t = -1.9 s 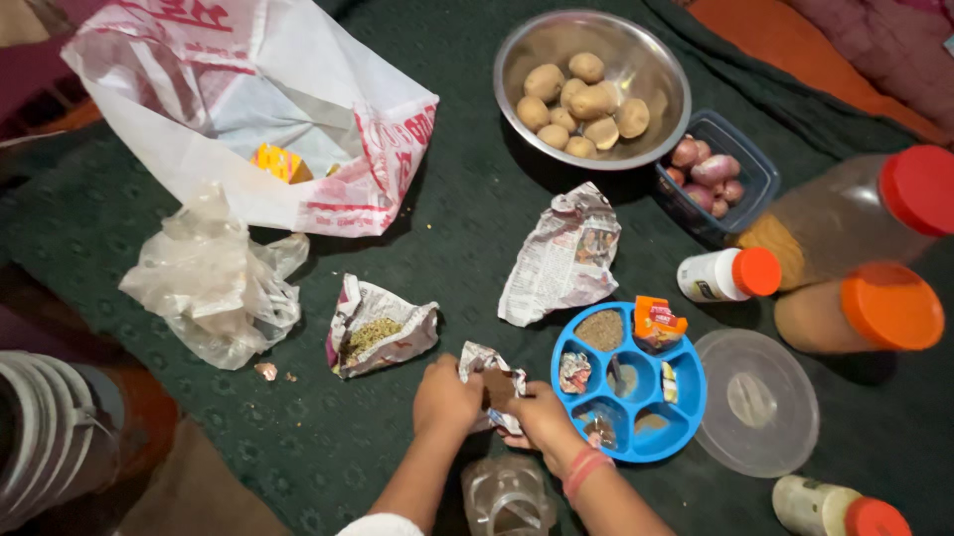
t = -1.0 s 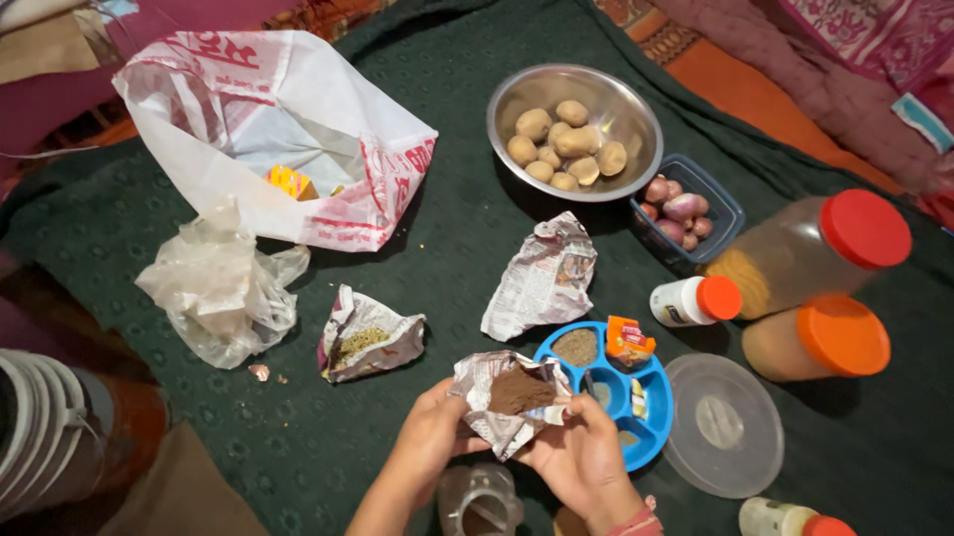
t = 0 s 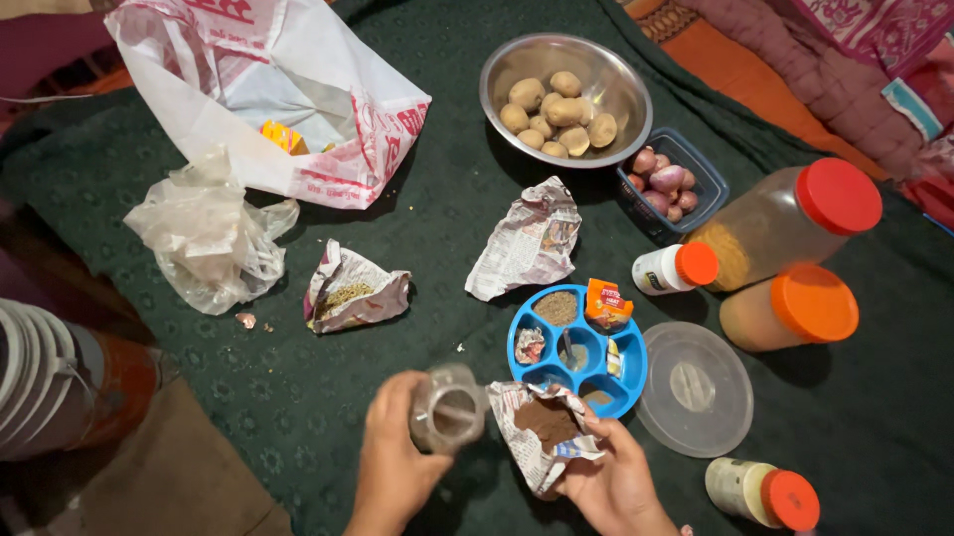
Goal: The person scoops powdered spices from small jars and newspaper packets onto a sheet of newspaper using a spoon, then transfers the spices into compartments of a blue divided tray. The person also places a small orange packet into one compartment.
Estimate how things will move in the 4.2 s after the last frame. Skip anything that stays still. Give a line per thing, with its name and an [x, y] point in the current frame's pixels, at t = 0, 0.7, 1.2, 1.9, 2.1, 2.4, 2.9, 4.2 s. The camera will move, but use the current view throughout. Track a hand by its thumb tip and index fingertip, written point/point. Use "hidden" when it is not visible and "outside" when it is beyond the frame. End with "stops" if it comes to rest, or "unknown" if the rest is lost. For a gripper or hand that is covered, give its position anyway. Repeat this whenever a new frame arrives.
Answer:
newspaper packet of brown powder: [546, 430] [519, 446] [512, 450] [528, 458] [541, 462] [603, 478] [618, 491] [624, 482]
clear square plastic jar: [446, 409] [423, 357] [418, 357] [435, 399] [432, 400] [432, 400] [432, 400] [448, 389]
tan jar lid: [541, 477] [541, 477] [541, 477] [541, 477] [541, 477] [541, 477] [532, 473] [447, 376]
left hand: [443, 450]/[421, 380] [450, 392]/[383, 343] [442, 390]/[376, 339] [449, 444]/[392, 365] [433, 485]/[381, 453] [550, 507]/[516, 455] [561, 496]/[542, 437] [443, 409]/[447, 353]
right hand: [594, 420]/[553, 393] [573, 414]/[531, 399] [570, 419]/[521, 398] [580, 439]/[540, 419] [593, 447]/[554, 428] [650, 464]/[611, 452] [663, 469]/[636, 464] [444, 407]/[453, 350]

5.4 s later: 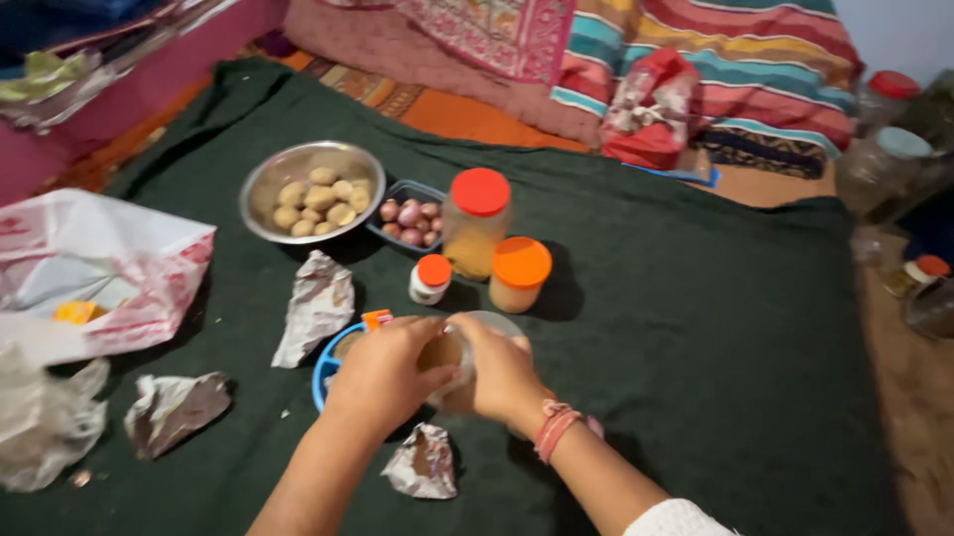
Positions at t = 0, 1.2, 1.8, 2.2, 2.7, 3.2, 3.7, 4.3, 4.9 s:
clear square plastic jar: [456, 369] [580, 363] stops
tan jar lid: [438, 357] [595, 345] stops
small cream jar: hidden [545, 406] [445, 407] [380, 402] [342, 402] [328, 423] [306, 463] [293, 460] [285, 457]
orange-red lid with yellow lining: hidden [529, 394] [410, 415] [337, 412] [257, 418] [284, 414] [266, 420] stops
left hand: [451, 376]/[443, 318] [537, 412]/[516, 374] [431, 444]/[417, 374] [340, 399]/[313, 402] [265, 414]/[268, 399] [279, 427]/[281, 424] [289, 466]/[294, 453] [262, 445]/[268, 431] [414, 468]/[408, 456]
right hand: [431, 393]/[442, 318] [528, 433]/[529, 370] [439, 436]/[434, 380] [368, 429]/[360, 371] [331, 436]/[338, 372] [313, 453]/[328, 391] [303, 479]/[304, 427] [360, 483]/[354, 446] [449, 463]/[477, 441]

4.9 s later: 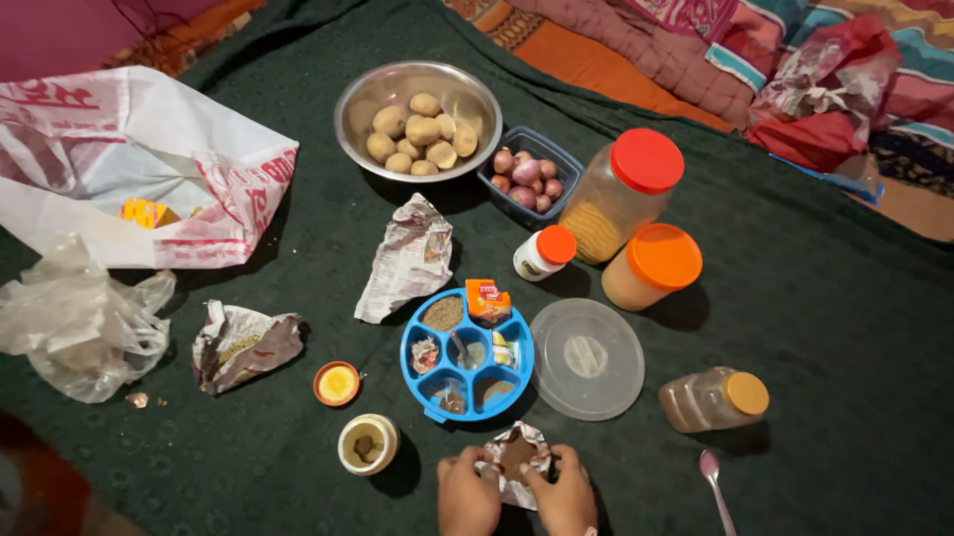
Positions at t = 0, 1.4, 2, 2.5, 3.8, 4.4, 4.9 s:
newspaper packet of brown powder: [516, 462] [457, 487] [378, 468] [378, 468] [472, 495] stops
small cream jar: [368, 444] [368, 444] [368, 444] [372, 441] [392, 442] stops
left hand: [493, 469]/[486, 453] [411, 512]/[423, 461] [367, 500]/[364, 487] [383, 468]/[358, 412] [442, 504]/[441, 531] [438, 518]/[443, 516] [412, 492]/[364, 486]
right hand: [524, 467]/[555, 448] [528, 466]/[533, 445] [411, 430]/[413, 423] [394, 478]/[398, 466] [543, 485]/[542, 479] stops

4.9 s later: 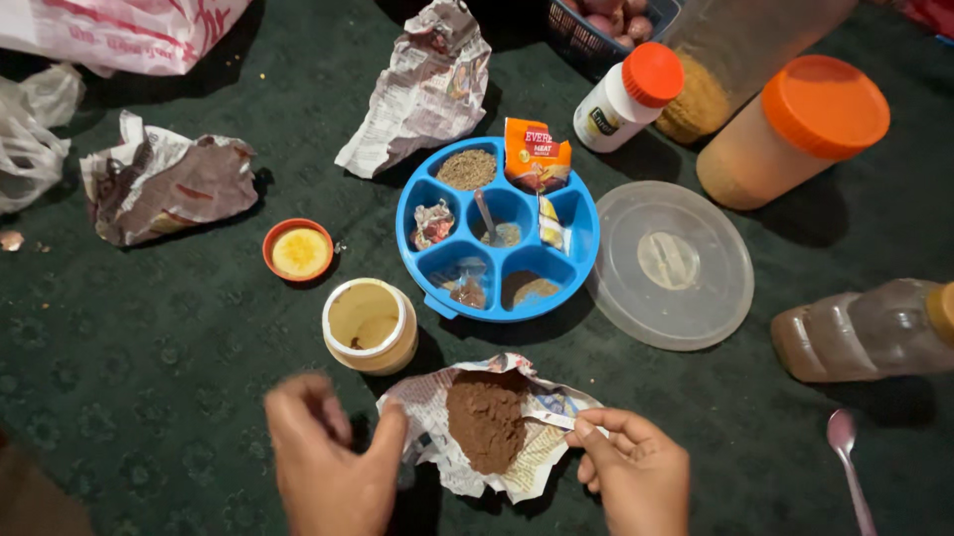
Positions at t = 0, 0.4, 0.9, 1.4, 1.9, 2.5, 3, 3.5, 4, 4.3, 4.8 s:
small cream jar: [370, 326] [390, 324] [420, 366] [420, 367] [418, 359] [427, 361] [428, 366] [426, 363] stops
small metal spoon: [549, 418] [555, 421] [551, 403] [472, 399] [527, 423] [541, 439] [555, 432] [500, 389] [515, 404] [541, 429] [553, 442]
left hand: [396, 403]/[326, 385] [430, 357]/[363, 293] [422, 406]/[430, 333] [417, 411]/[427, 332] [419, 402]/[419, 327] [433, 398]/[439, 333] [425, 407]/[434, 336] [424, 407]/[430, 329] [413, 408]/[420, 326] [418, 406]/[422, 330] [421, 401]/[421, 327]
right hand: [583, 424]/[581, 417] [596, 432]/[594, 423] [599, 413]/[598, 409] [511, 436]/[498, 416] [555, 449]/[553, 436] [564, 443]/[564, 432] [598, 452]/[593, 442] [536, 404]/[536, 394] [561, 441]/[563, 429] [576, 453]/[582, 440] [596, 459]/[589, 456]

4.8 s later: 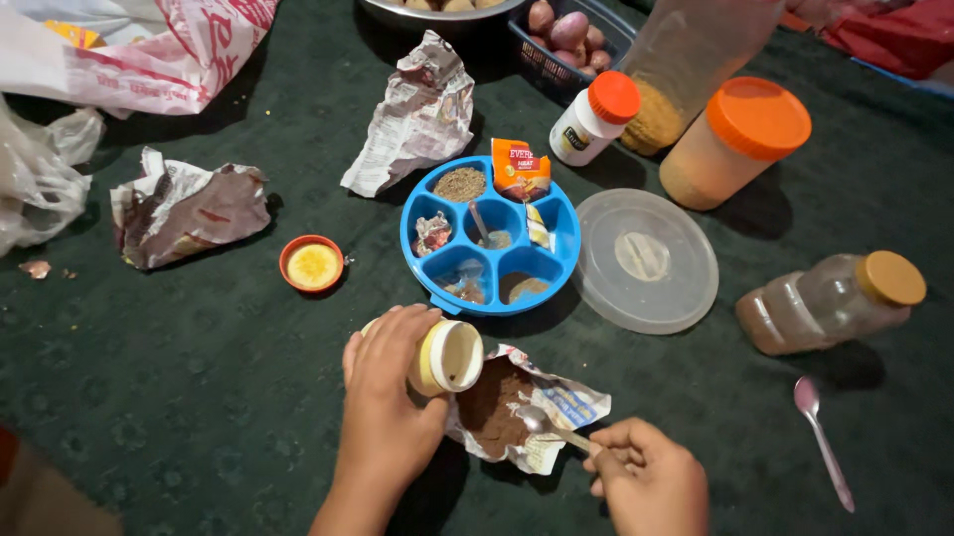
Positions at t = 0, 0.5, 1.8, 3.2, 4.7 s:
small cream jar: [432, 354] [429, 354] [423, 354] [355, 340] [355, 340]
small metal spoon: [556, 430] [534, 436] [473, 368] [544, 391] [587, 288]
left hand: [435, 389]/[434, 318] [429, 396]/[431, 323] [428, 389]/[420, 320] [491, 496]/[511, 340] [385, 382]/[275, 313]
right hand: [597, 442]/[591, 440] [561, 448]/[558, 441] [514, 405]/[507, 389] [538, 422]/[541, 374] [625, 319]/[625, 311]

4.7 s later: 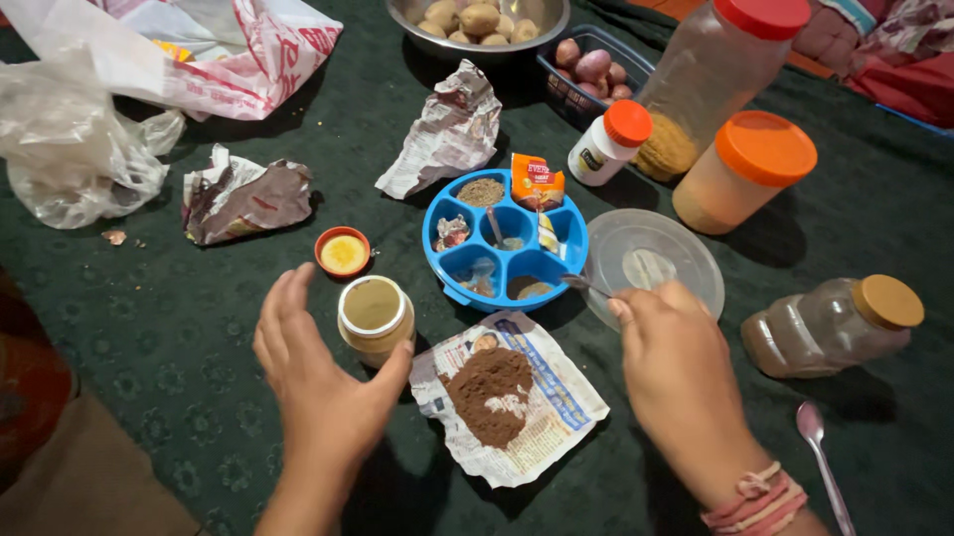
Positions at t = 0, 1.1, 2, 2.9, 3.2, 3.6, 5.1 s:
small cream jar: [376, 320] [416, 337] [418, 339] [422, 341] [419, 339] [423, 340] [414, 338]
small metal spoon: [589, 286] [535, 385] [476, 354] [526, 377] [527, 382] [496, 345] [517, 390]
left hand: [397, 354]/[309, 278] [427, 375]/[434, 310] [428, 374]/[431, 308] [431, 376]/[435, 310] [429, 375]/[433, 309] [426, 376]/[432, 309] [424, 375]/[423, 305]
right hand: [622, 315]/[624, 310] [569, 393]/[548, 405] [523, 373]/[520, 363] [552, 376]/[538, 392] [568, 384]/[552, 399] [532, 342]/[521, 366] [543, 390]/[524, 408]

